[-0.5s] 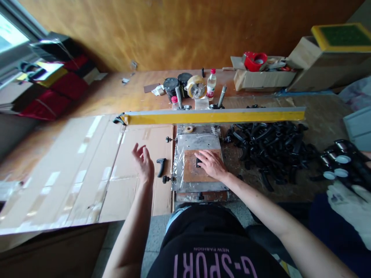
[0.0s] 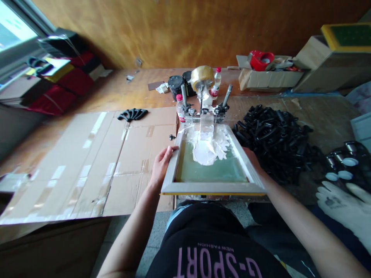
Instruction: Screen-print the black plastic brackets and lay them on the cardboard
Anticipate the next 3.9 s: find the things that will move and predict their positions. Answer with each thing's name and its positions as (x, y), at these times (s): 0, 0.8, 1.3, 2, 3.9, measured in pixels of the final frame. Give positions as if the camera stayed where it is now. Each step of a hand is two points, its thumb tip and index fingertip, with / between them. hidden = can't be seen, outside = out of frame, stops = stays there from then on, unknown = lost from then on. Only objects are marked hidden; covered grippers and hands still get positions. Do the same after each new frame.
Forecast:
yellow-edged printing screen frame: (210, 161) (205, 158) (206, 160) (226, 112) (206, 161)
ink-covered squeegee: (206, 127) (207, 148) (204, 159) (210, 103) (210, 103)
left hand: (172, 148)/(178, 148) (181, 162)/(179, 156) (182, 162)/(180, 156) (159, 119)/(172, 121) (179, 162)/(177, 154)

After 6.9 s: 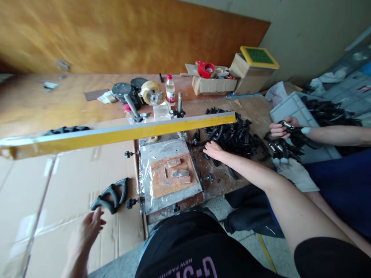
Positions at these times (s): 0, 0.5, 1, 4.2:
yellow-edged printing screen frame: (139, 133) (139, 133) (177, 168) (178, 169)
black plastic bracket: hidden (170, 173) hidden (68, 226)

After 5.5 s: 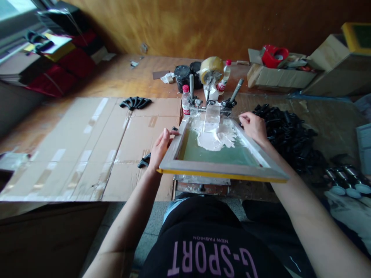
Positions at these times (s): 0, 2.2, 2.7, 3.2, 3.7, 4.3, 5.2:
yellow-edged printing screen frame: (216, 148) (211, 155) (206, 154) (207, 155) (234, 129) (212, 109) (212, 109)
ink-covered squeegee: (213, 117) (213, 117) (207, 156) (211, 150) (218, 101) stops
nested bunch of black brackets: hidden (150, 161) (150, 161) (150, 161) (150, 161) (150, 161) (134, 151)
black plastic bracket: hidden hidden hidden hidden (210, 155) (160, 173) (167, 153)
left hand: (167, 131)/(179, 135) (179, 151)/(181, 147) (183, 158)/(181, 152) (183, 158)/(180, 152) (164, 112)/(178, 116) (159, 171)/(167, 176) (129, 153)/(130, 158)
right hand: (239, 119)/(238, 118) (237, 136)/(235, 130) (214, 156)/(210, 158) (209, 154)/(206, 149) (220, 149)/(224, 150) (167, 176)/(168, 174) (146, 160)/(150, 155)

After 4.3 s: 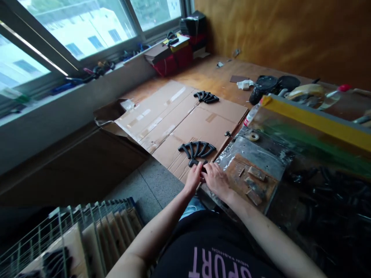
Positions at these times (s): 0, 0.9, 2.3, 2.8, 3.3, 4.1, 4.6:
yellow-edged printing screen frame: (313, 127) (313, 127) (313, 127) (313, 127) (313, 127) (313, 127) (258, 183)
nested bunch of black brackets: (197, 149) (187, 132) (198, 106) stops
black plastic bracket: (198, 164) (209, 151) stops
black plastic bracket: hidden hidden hidden hidden outside (255, 179) hidden
left hand: (201, 162)/(204, 170) (184, 134)/(182, 138) unknown
right hand: (205, 171)/(206, 169) (192, 146)/(196, 144) (199, 147)/(199, 145) (350, 231)/(344, 223) outside/(366, 230) (256, 181)/(261, 179) (303, 190)/(293, 187)

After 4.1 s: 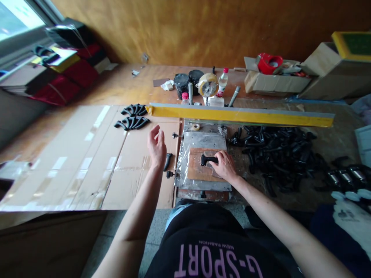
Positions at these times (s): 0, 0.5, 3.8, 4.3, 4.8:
yellow-edged printing screen frame: (235, 116) (213, 161) (221, 118) stops
black plastic bracket: (209, 160) hidden (160, 161) hidden hidden
left hand: (161, 131)/(159, 127) (177, 147)/(183, 148) (158, 171)/(163, 167) unknown
right hand: (211, 161)/(213, 157) (235, 148)/(231, 150) (212, 161)/(207, 157) unknown

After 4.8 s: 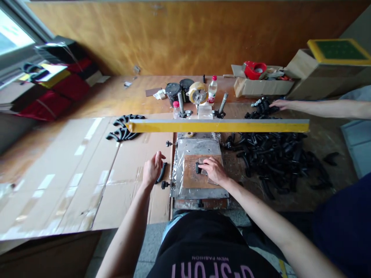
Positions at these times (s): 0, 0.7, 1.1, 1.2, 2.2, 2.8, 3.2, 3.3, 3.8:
yellow-edged printing screen frame: (214, 126) (207, 169) (202, 167) (202, 167) (223, 132) (219, 122) (219, 122) (219, 122) (205, 170)
ink-covered squeegee: (205, 112) (205, 112) (200, 160) (199, 169) (202, 115) stops
black plastic bracket: (201, 168) hidden hidden hidden (205, 167) (145, 175) (145, 177) (143, 186) (143, 186)
black plastic bracket: hidden hidden hidden hidden hidden hidden (235, 152) (208, 165) hidden
left hand: (161, 152)/(166, 159) (168, 156)/(175, 154) (179, 168)/(175, 160) (179, 168)/(175, 161) (155, 130)/(168, 131) (151, 173)/(156, 181) (153, 175)/(150, 182) (158, 157)/(158, 162) (168, 160)/(175, 158)
right hand: (204, 167)/(198, 167) (227, 155)/(224, 152) (206, 162)/(203, 162) (208, 167)/(204, 169) (221, 150)/(223, 152) (237, 156)/(236, 155) (236, 157)/(233, 152) (214, 165)/(208, 163) (231, 150)/(230, 149)

